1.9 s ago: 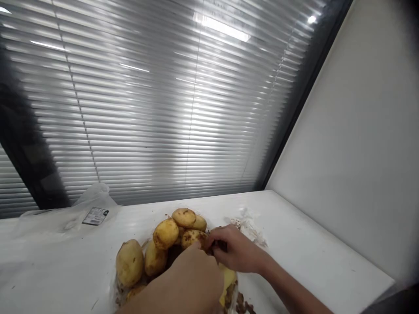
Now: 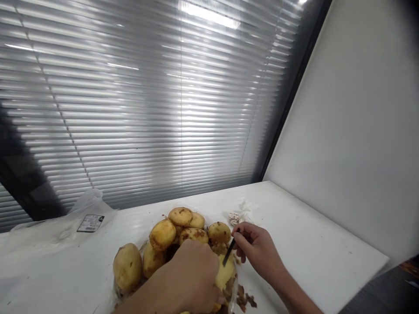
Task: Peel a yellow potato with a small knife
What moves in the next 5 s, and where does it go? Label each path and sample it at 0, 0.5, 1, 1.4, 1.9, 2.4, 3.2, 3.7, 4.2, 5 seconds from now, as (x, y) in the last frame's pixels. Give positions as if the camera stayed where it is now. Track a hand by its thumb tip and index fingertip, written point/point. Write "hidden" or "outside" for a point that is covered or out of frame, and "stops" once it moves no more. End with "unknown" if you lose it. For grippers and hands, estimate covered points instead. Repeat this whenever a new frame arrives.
right hand: (234, 234)/(233, 239) (236, 229)/(236, 233) (227, 238)/(231, 247) (227, 234)/(237, 252) (230, 231)/(239, 251) (227, 235)/(240, 254) (228, 234)/(240, 253) (226, 237)/(240, 255) (230, 230)/(240, 249) (228, 237)/(237, 256)

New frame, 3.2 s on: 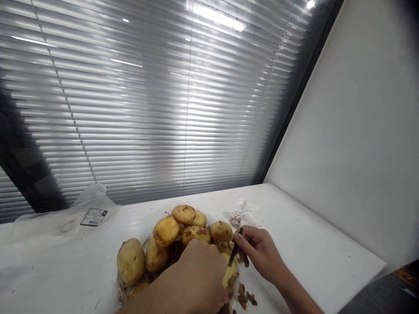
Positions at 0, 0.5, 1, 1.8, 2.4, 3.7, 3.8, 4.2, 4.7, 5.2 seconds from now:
small dark knife: (235, 248) (234, 249) (237, 243) (233, 252) (235, 250) (245, 264) (248, 258) (247, 258) (243, 259) (245, 261)
right hand: (231, 232)/(242, 252) (229, 235)/(242, 253) (233, 229)/(242, 248) (231, 235)/(239, 254) (233, 237)/(240, 257) (246, 258)/(241, 268) (247, 257)/(242, 264) (247, 253)/(243, 262) stops

